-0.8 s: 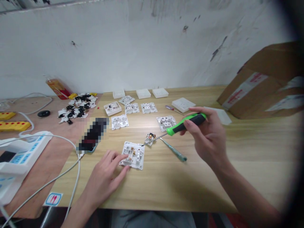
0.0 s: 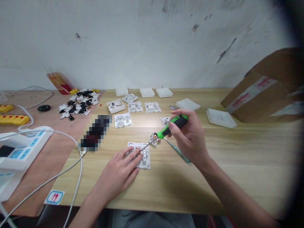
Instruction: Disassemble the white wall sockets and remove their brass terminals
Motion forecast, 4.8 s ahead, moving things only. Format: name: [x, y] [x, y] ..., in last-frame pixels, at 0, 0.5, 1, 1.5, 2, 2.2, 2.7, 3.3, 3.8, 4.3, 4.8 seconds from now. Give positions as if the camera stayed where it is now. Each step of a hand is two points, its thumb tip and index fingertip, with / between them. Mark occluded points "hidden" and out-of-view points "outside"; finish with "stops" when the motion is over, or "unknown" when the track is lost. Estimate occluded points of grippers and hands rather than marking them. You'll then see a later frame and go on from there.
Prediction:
green and black screwdriver: [164, 132] [145, 131] [145, 131] [141, 132] [144, 126] [142, 122] [144, 123] [145, 125] [143, 125] [145, 125] [155, 125]
white socket base plate: [139, 155] [139, 156] [138, 155] [139, 158] [139, 157] [140, 157] [142, 158] [143, 160] [143, 160] stops
left hand: [137, 168]/[143, 155] [136, 167]/[143, 158] [136, 167]/[144, 158] [138, 156]/[141, 147] [146, 149]/[141, 147] [142, 147]/[145, 146] [145, 148]/[145, 147] [146, 150]/[143, 146] [146, 148]/[145, 141] [144, 148]/[144, 147] [145, 153]/[143, 154]
right hand: [170, 123]/[171, 113] [136, 124]/[144, 130] [146, 131]/[142, 132] [136, 138]/[121, 124] [126, 121]/[130, 119] [127, 119]/[130, 121] [131, 119]/[132, 123] [132, 122]/[131, 119] [131, 125]/[128, 115] [134, 123]/[130, 115] [146, 116]/[143, 107]

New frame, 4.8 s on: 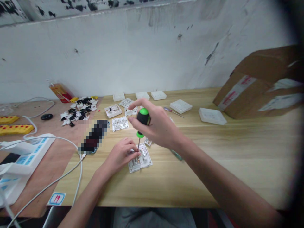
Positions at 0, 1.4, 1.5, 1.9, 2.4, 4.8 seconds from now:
green and black screwdriver: [142, 125] [183, 125] [162, 128] [149, 136] [149, 160] [138, 114]
white socket base plate: [140, 158] [139, 162] stops
white socket cover: [212, 116] [172, 111] [153, 115] [135, 122] stops
left hand: [140, 153]/[138, 154] [139, 158]/[138, 158] [139, 158]/[139, 159] [138, 159]/[142, 159] [138, 157]/[141, 159] [136, 121]/[137, 129]
right hand: [133, 118]/[131, 110] [174, 123]/[177, 123] [156, 125]/[159, 127] [141, 137]/[142, 136] [141, 158]/[141, 155] unknown

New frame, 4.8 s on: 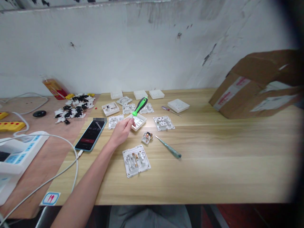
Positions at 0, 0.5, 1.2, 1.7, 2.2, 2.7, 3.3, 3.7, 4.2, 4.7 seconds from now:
green and black screwdriver: [136, 111] [136, 112] [143, 125] [159, 135] [148, 135] [132, 131] [133, 132] [140, 135] [144, 132] [170, 117]
left hand: [134, 118]/[135, 127] [133, 119]/[134, 126] [138, 136]/[138, 142] [135, 157]/[135, 156] [136, 157]/[136, 157] [136, 157]/[137, 157] [142, 169]/[138, 158] [142, 171]/[139, 157] [140, 162]/[141, 157] [136, 146]/[135, 149]

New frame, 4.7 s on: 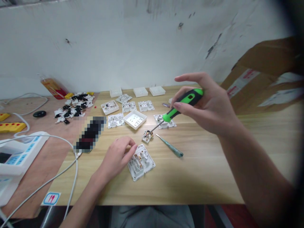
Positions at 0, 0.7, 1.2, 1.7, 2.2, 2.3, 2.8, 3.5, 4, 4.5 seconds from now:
green and black screwdriver: [171, 115] [182, 111] [178, 115] [177, 116] [177, 116] [176, 117] [163, 124] [162, 125] [161, 126] [149, 131]
small brass terminal: [148, 135] [152, 133] [150, 134] [147, 135] [142, 136] [134, 139] [125, 150] [124, 160] [125, 156] [126, 152]
left hand: [136, 145]/[134, 149] [149, 138]/[151, 134] [149, 139]/[149, 136] [144, 138]/[147, 139] [140, 138]/[141, 137] [134, 141]/[134, 141] [125, 155]/[128, 151] [127, 161]/[130, 158] [125, 160]/[128, 160] [125, 153]/[126, 150]
right hand: [174, 105]/[176, 80] [184, 101]/[190, 89] [180, 105]/[184, 94] [179, 106]/[182, 96] [180, 105]/[183, 96] [178, 107]/[181, 97] [164, 114]/[167, 106] [163, 115]/[165, 107] [162, 115]/[164, 108] [150, 124]/[151, 112]

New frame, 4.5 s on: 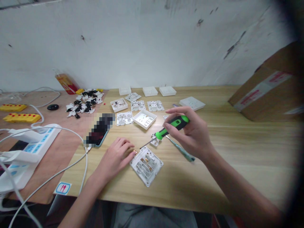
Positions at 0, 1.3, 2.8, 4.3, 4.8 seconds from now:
green and black screwdriver: [163, 132] [172, 124] [178, 117] [173, 115] [172, 117]
small brass terminal: [135, 151] [138, 137] [143, 111] [142, 114] [142, 114]
left hand: [134, 152]/[135, 149] [141, 140]/[139, 135] [144, 110]/[143, 110] [145, 113]/[143, 114] [145, 113]/[143, 115]
right hand: [165, 125]/[167, 113] [181, 113]/[183, 112] [186, 114]/[188, 126] [183, 110]/[179, 111] [185, 107]/[178, 114]

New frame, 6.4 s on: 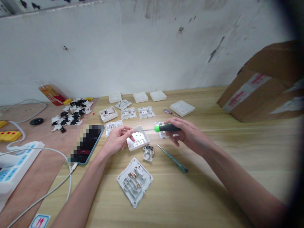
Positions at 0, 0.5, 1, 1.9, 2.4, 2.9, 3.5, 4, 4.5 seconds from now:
green and black screwdriver: [160, 129] [186, 118] [145, 127] [145, 131] stops
right hand: [171, 121]/[166, 125] [194, 105]/[196, 111] [136, 129]/[138, 130] [140, 131]/[138, 131] [140, 131]/[137, 132] [139, 132]/[139, 133] [139, 133]/[139, 133] stops

